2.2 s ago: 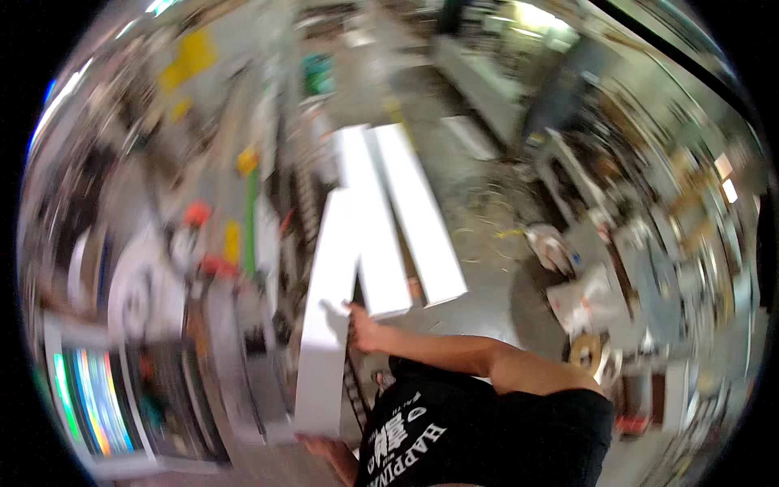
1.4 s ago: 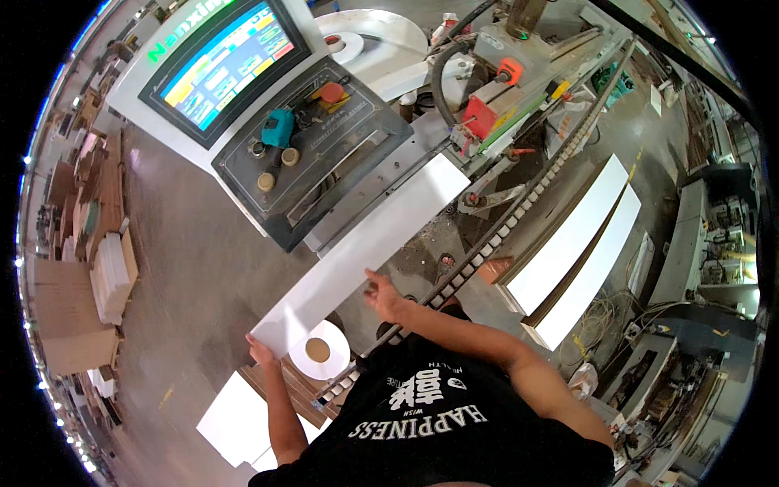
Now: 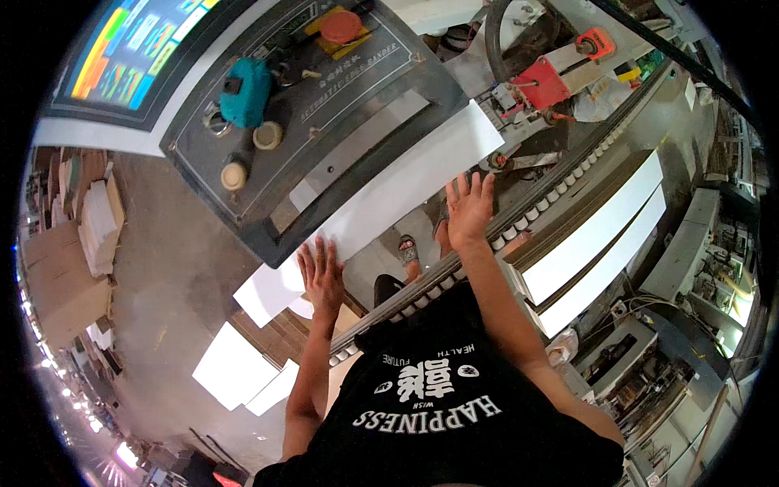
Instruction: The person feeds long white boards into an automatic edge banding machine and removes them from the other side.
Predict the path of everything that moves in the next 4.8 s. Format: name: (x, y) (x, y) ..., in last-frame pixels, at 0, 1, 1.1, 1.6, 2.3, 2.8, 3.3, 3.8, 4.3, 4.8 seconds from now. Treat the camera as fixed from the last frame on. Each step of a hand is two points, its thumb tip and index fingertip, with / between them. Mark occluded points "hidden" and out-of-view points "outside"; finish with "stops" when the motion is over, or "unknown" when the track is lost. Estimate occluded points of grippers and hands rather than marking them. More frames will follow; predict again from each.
long white board: (375, 205) (414, 192) (425, 185) (449, 150) (506, 124) (536, 115) (584, 113) hidden hidden hidden
long white board: (601, 228) (601, 228) (601, 228) (601, 228) (601, 228) (601, 228) (601, 228) (601, 228) (601, 228) (571, 244)
left hand: (340, 262)/(332, 240) (376, 246)/(367, 221) (387, 239)/(378, 214) (442, 186)/(438, 161) (420, 200)/(422, 176) (476, 162)/(472, 136) (416, 213)/(405, 182) (408, 214)/(400, 185) (409, 214)/(400, 185) (443, 246)/(455, 244)
right hand: (492, 182)/(474, 174) (534, 168)/(509, 158) (539, 161)/(515, 154) (564, 131)/(549, 126) (487, 205)/(499, 201) (488, 206)/(499, 202) (514, 213)/(530, 202) (528, 273)/(537, 283) (540, 279)/(530, 280) (469, 274)/(457, 271)

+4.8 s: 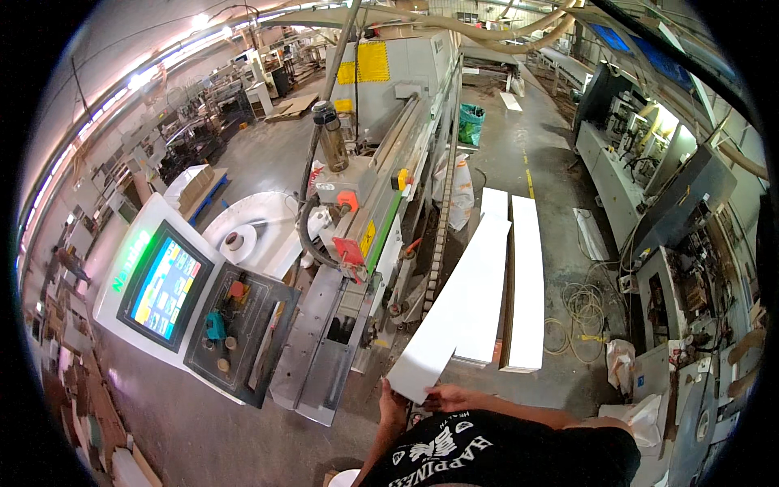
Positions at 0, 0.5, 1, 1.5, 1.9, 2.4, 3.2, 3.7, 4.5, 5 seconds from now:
long white board: (460, 304) (409, 347) (368, 382) (324, 387) (317, 388) (317, 391) (323, 365) (344, 328) (359, 272) (380, 239)
left hand: (385, 380)/(399, 376) (325, 424)/(336, 415) (299, 482)/(313, 478) outside outside (332, 435)/(310, 424) (336, 418)/(318, 405) (353, 369)/(333, 359) (349, 376)/(335, 361) (362, 324)/(342, 316)
right hand: (425, 386)/(418, 392) (444, 329)/(431, 341) (381, 392)/(381, 403) (337, 399)/(346, 398) (352, 318)/(365, 315) (360, 314)/(367, 314) (378, 300)/(367, 307) (385, 259)/(388, 263) (398, 337)/(402, 332) (400, 332)/(400, 326)

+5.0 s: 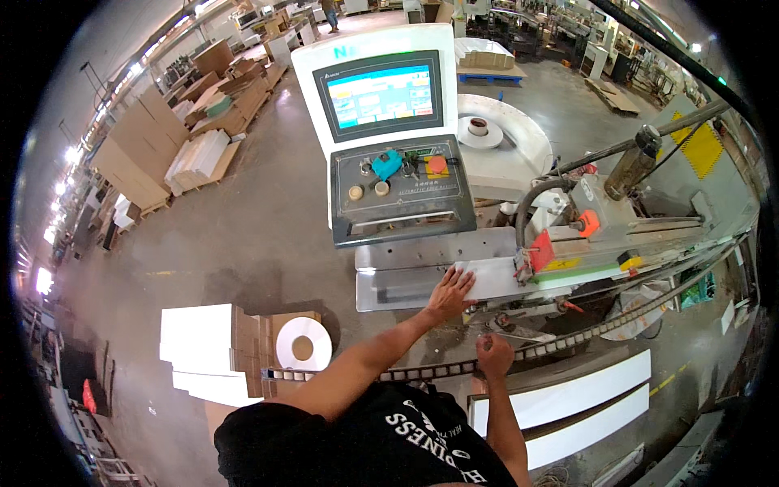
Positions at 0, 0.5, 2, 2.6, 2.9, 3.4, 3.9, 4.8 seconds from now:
long white board: (566, 278) (607, 277) hidden hidden hidden hidden hidden hidden
long white board: (570, 394) (570, 394) (553, 404) (506, 376) (461, 358) (416, 326) (394, 293) (396, 292)
left hand: (476, 300)/(474, 276) (422, 297)/(421, 277) (422, 331)/(426, 317) (400, 326)/(411, 334) (355, 303)/(364, 310) (288, 288)/(291, 291) (272, 276)/(276, 285) (332, 313)/(340, 296)
right hand: (482, 340)/(488, 338) (507, 382)/(527, 381) (473, 432)/(465, 429) (470, 385)/(459, 378) (497, 388)/(476, 376) (407, 337)/(394, 343) (435, 310)/(442, 316) (487, 307)/(473, 308)

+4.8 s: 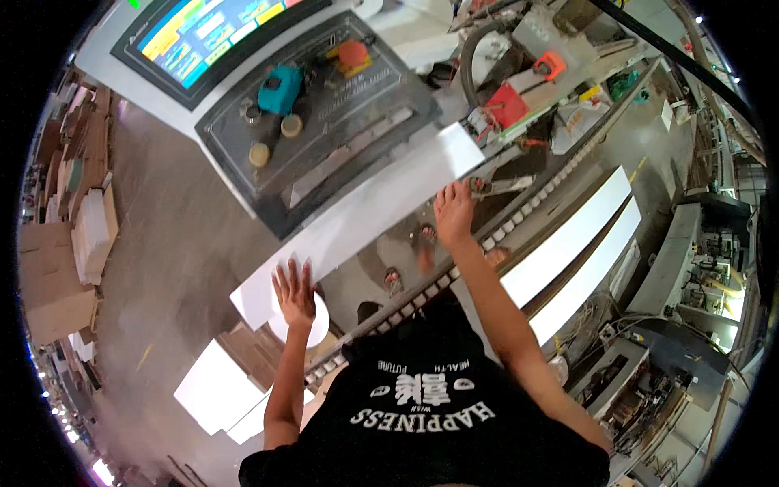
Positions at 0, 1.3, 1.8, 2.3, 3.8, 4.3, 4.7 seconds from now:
long white board: (359, 217) (437, 167) (457, 153) (491, 145) hidden hidden hidden
long white board: (572, 236) (572, 236) (572, 236) (572, 236) (563, 231) (540, 230) (499, 218)
left hand: (311, 283)/(307, 262) (397, 220)/(393, 197) (383, 230)/(381, 206) (436, 193)/(434, 172) (390, 218)/(388, 193) (435, 252)/(444, 258) (381, 232)/(383, 233)
right hand: (469, 185)/(452, 190) (527, 151)/(517, 150) (463, 223)/(470, 221) (466, 224)/(472, 222) (515, 287)/(506, 291) (452, 281)/(441, 289) (517, 247)/(497, 242)

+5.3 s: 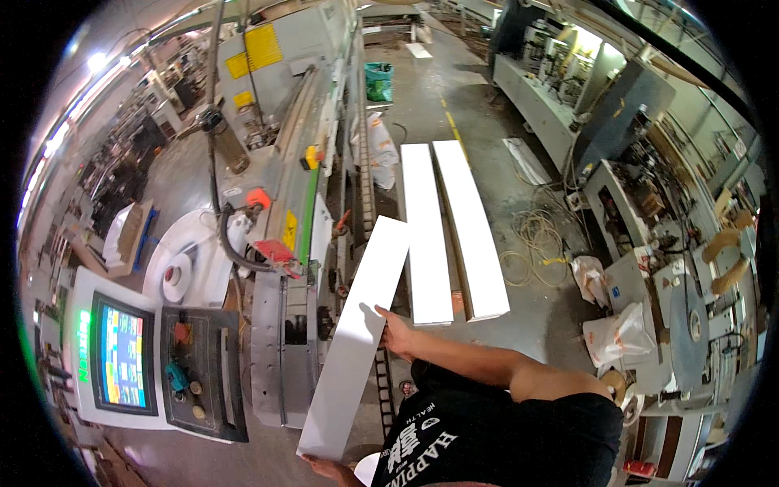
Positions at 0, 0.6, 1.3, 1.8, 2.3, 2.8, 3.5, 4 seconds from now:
long white board: (354, 335) (323, 396) (294, 397) (284, 408) (288, 399) (301, 393) (303, 344) (287, 299)
left hand: (302, 452)/(307, 448) (309, 452)/(311, 454) outside (343, 478)/(309, 480) (334, 444)/(308, 439) (334, 430)/(310, 424) (329, 390)/(306, 381) (325, 350)/(303, 342)
right hand: (374, 306)/(366, 318) (329, 392)/(334, 405) (308, 345)/(312, 346) (309, 323)/(317, 320) (313, 310)/(322, 310) (324, 291)/(328, 300) (327, 252)/(329, 262) (333, 300)/(332, 280)

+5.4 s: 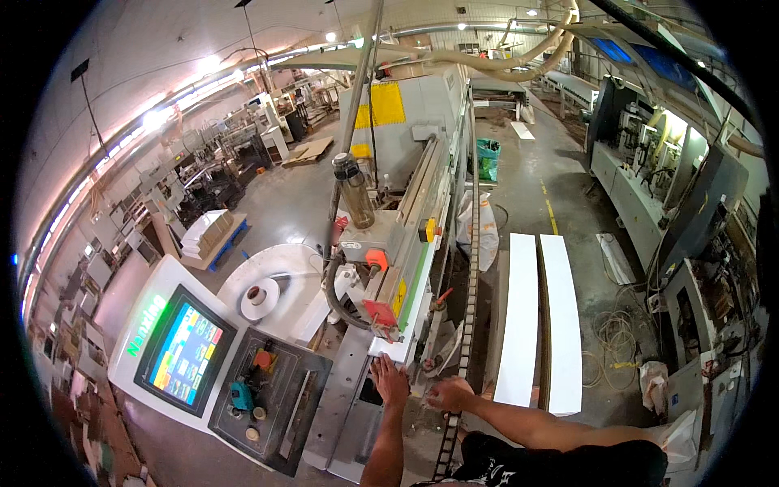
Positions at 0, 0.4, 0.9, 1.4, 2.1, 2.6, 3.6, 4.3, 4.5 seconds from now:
long white board: (521, 319) (521, 319) (518, 322) (516, 327) (454, 399) (408, 431) (357, 447) (355, 442) (358, 438)
left hand: (404, 369)/(384, 356) (391, 445)/(367, 430) (391, 449)/(367, 432) (397, 447)/(380, 439) (365, 473)/(379, 466) outside outside outside outside
right hand: (428, 405)/(434, 396) (488, 388)/(500, 373) (518, 397)/(527, 392) (520, 397)/(517, 397) (498, 371)/(483, 384) (432, 419)/(429, 435) (398, 372)/(404, 374) (404, 377)/(403, 378) (405, 377)/(407, 376)

